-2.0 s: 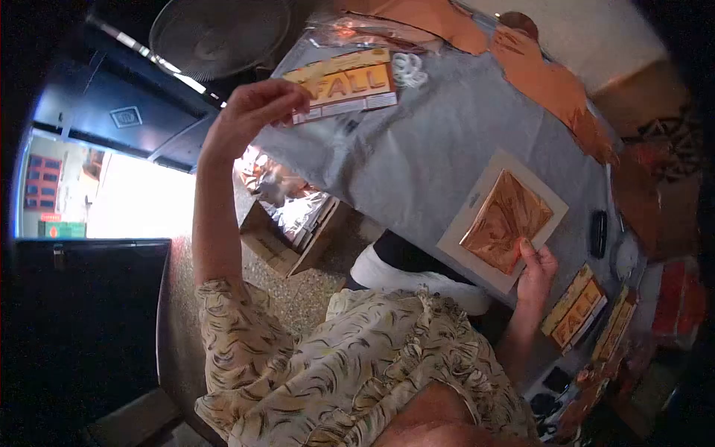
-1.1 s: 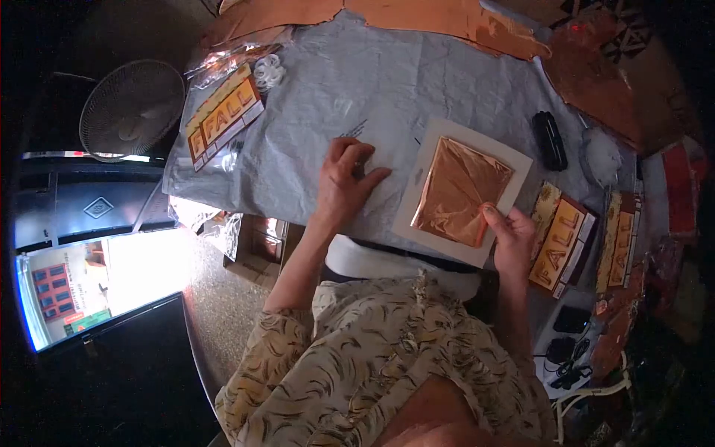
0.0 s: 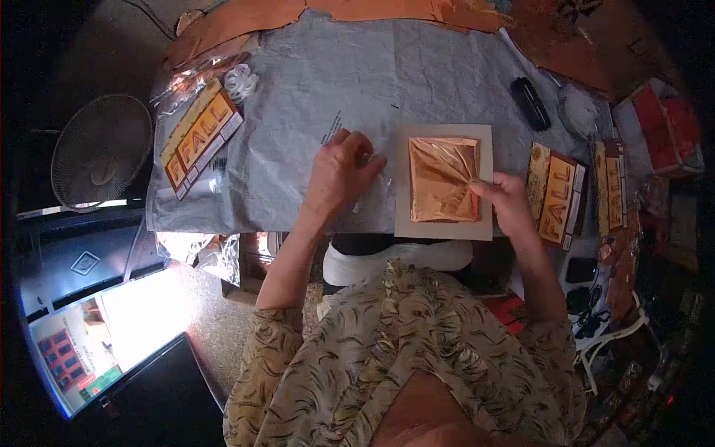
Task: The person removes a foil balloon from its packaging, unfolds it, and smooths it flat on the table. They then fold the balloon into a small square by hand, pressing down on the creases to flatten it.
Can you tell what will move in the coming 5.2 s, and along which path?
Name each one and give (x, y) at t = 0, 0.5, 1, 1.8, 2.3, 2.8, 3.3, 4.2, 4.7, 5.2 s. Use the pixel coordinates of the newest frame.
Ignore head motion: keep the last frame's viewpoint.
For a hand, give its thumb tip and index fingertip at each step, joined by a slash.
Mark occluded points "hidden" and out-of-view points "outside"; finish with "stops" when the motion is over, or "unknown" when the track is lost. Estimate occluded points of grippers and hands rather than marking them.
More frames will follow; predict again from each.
folded copper foil balloons on backing card: (444, 181) (442, 174) (432, 161) (411, 160) (391, 157) (384, 161) (372, 155) (378, 128) (363, 156) (388, 141)
clear plastic bag with warning text: (357, 151) (355, 162) (355, 161) (358, 161) (339, 164) (335, 160) (339, 160) (360, 128) (356, 157) (379, 143)
left hand: (378, 162)/(366, 153) (370, 161)/(370, 156) (380, 162)/(375, 158) (380, 161)/(374, 161) (367, 178)/(354, 133) (391, 169)/(389, 121) (364, 180)/(347, 133) (269, 166)/(277, 141) (355, 161)/(382, 130) (364, 138)/(370, 118)
right hand: (473, 184)/(468, 179) (470, 177)/(466, 172) (461, 164)/(458, 160) (438, 160)/(434, 158) (417, 159)/(414, 156) (403, 158)/(402, 156) (395, 155)/(394, 153) (418, 137)/(411, 133) (407, 170)/(397, 161) (426, 151)/(417, 145)

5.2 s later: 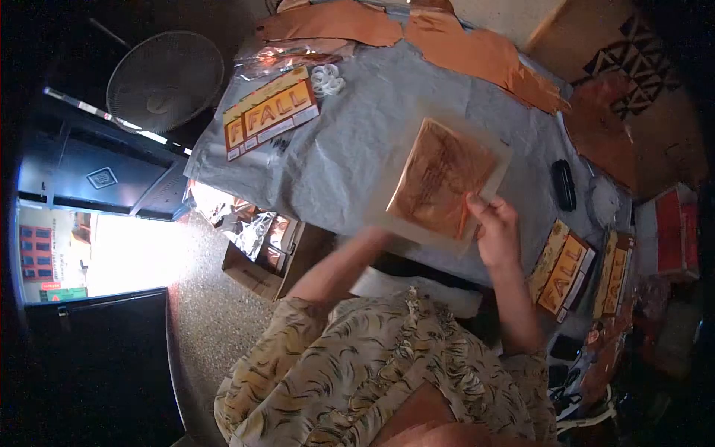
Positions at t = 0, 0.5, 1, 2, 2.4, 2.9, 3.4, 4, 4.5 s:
folded copper foil balloons on backing card: (444, 180) (453, 179) (447, 185) (448, 185) (446, 184) (445, 183) (442, 182) (435, 179) (439, 196)
clear plastic bag with warning text: (436, 179) (447, 177) (438, 183) (439, 181) (439, 181) (441, 183) (438, 181) (434, 178) (442, 194)
left hand: (427, 170)/(434, 156) (412, 175)/(419, 143) (395, 208)/(414, 139) (390, 210)/(411, 137) (389, 213)/(410, 136) unknown
right hand: (472, 198)/(466, 191) (480, 191)/(474, 189) (472, 192)/(468, 189) (491, 199)/(481, 192) (490, 196)/(479, 191) (480, 193)/(476, 192) (475, 191)/(473, 190) (467, 188)/(467, 187) (473, 186)/(473, 185)

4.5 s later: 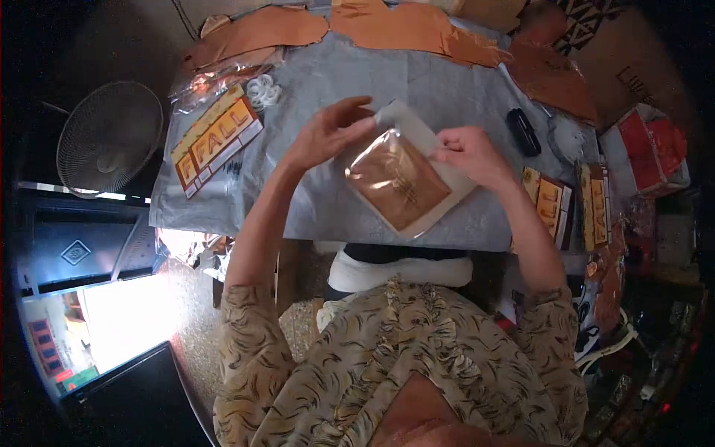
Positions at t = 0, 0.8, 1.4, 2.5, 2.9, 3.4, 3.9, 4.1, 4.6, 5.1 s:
folded copper foil balloons on backing card: (401, 175) (426, 192) (439, 212) (482, 241) (475, 263) (406, 226) (383, 175) (392, 181) stops
clear plastic bag with warning text: (403, 172) (426, 188) (440, 207) (484, 236) (477, 258) (407, 221) (384, 169) (391, 178) stops
left hand: (373, 128)/(368, 99) (389, 140)/(407, 136) (415, 153)/(437, 153) (513, 204)/(514, 197) (512, 247)/(513, 233) (371, 175)/(379, 162) (345, 126)/(338, 116) (347, 149)/(346, 129) (377, 183)/(382, 149) (379, 185)/(382, 149)
right hand: (433, 156)/(433, 155) (473, 147)/(465, 141) (471, 161)/(474, 141) (529, 212)/(538, 198) (531, 240)/(538, 238) (543, 286)/(538, 280) (529, 302)/(530, 298) (582, 337)/(586, 332) (516, 275)/(512, 275) (410, 183)/(397, 153)

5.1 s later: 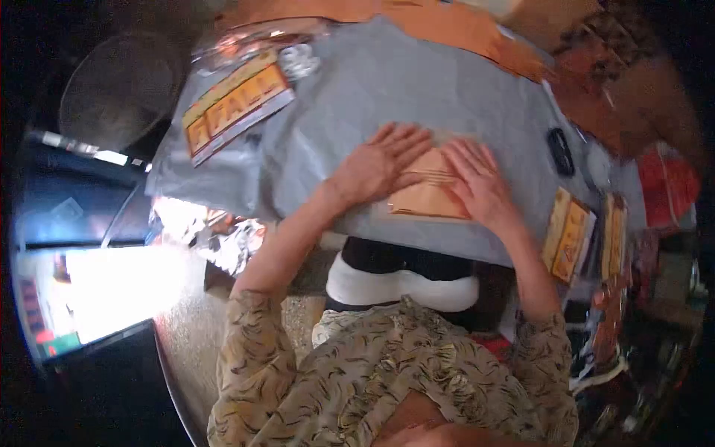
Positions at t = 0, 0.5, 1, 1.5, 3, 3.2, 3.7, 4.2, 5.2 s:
folded copper foil balloons on backing card: (428, 184) (428, 184) (428, 184) (428, 184) (432, 177) (429, 175) (439, 192) (300, 307) hidden
clear plastic bag with warning text: (428, 179) (431, 178) (429, 173) (429, 173) (433, 173) (430, 172) (438, 188) (298, 303) hidden
left hand: (419, 181)/(428, 142) (403, 154)/(409, 133) (390, 128)/(393, 107) (396, 120)/(403, 116) (378, 135)/(396, 120) (440, 125)/(428, 114) (408, 158)/(392, 148) (255, 315)/(259, 320) (178, 191)/(168, 177)
right hand: (454, 185)/(445, 150) (468, 160)/(462, 140) (477, 147)/(481, 102) (478, 141)/(469, 116) (466, 165)/(488, 134) (467, 165)/(488, 134) (498, 154)/(494, 142) (337, 254)/(333, 252) (501, 216)/(496, 204)

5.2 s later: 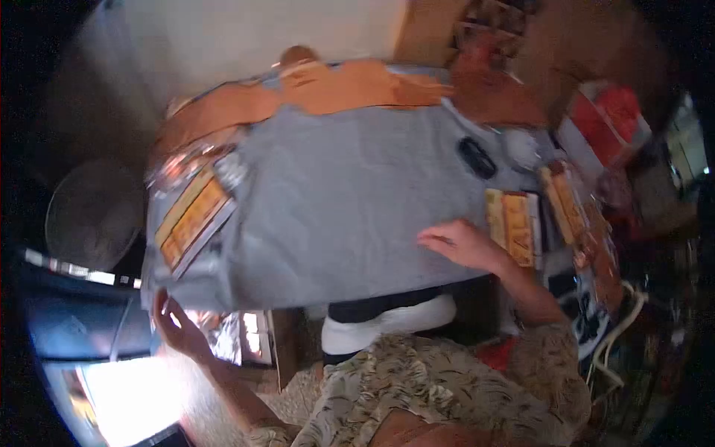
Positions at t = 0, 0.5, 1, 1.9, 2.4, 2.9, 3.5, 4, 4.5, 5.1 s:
copper foil letter A balloon: (496, 93) (496, 93) (498, 88) (395, 130) (361, 187) (362, 191) (359, 190) (351, 183) stops
left hand: (170, 302)/(159, 292) (443, 121)/(444, 118) (468, 100)/(472, 93) (348, 179)/(362, 158) (283, 221)/(285, 195) (317, 193)/(306, 169) (246, 117)/(248, 116) (244, 106)/(241, 114) (248, 120)/(249, 106) (244, 110)/(243, 109)
right hand: (428, 243)/(422, 235) (498, 140)/(501, 118) (487, 113)/(491, 97) (417, 181)/(416, 176) (399, 254)/(395, 245) (356, 235)/(345, 195) (284, 154)/(277, 137) (259, 96)/(252, 81) (254, 95)/(257, 95) (256, 92)/(258, 94)

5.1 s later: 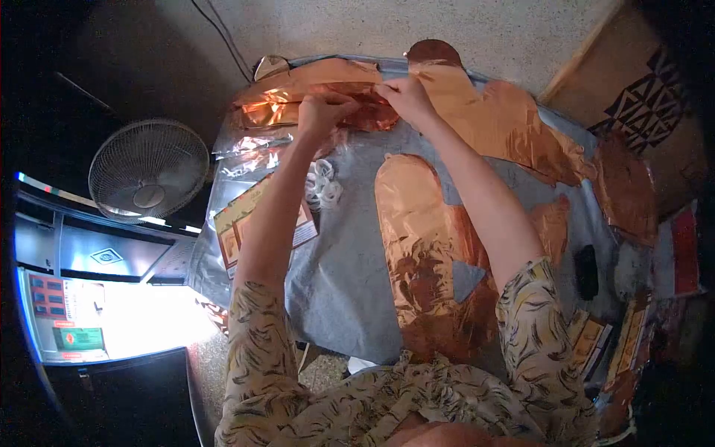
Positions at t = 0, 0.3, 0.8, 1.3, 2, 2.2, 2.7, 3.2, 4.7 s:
copper foil letter F balloon: (318, 79) (315, 72) (309, 64) (411, 78) (478, 248) (471, 234) (484, 240) (487, 249) (482, 252)
left hand: (353, 107)/(351, 103) (353, 86)/(348, 79) (327, 91)/(318, 75) (313, 85)/(306, 71) (415, 249)/(414, 235) (419, 225)/(417, 207) (451, 203)/(438, 183) (446, 209)/(428, 195) (441, 222)/(417, 219)
right hand: (373, 89)/(375, 90) (367, 87)/(372, 83) (369, 52)/(371, 45) (569, 64)/(562, 52) (462, 366)/(464, 361) (443, 385)/(460, 359) (467, 335)/(483, 304) (463, 337)/(471, 309) (451, 339)/(452, 314)

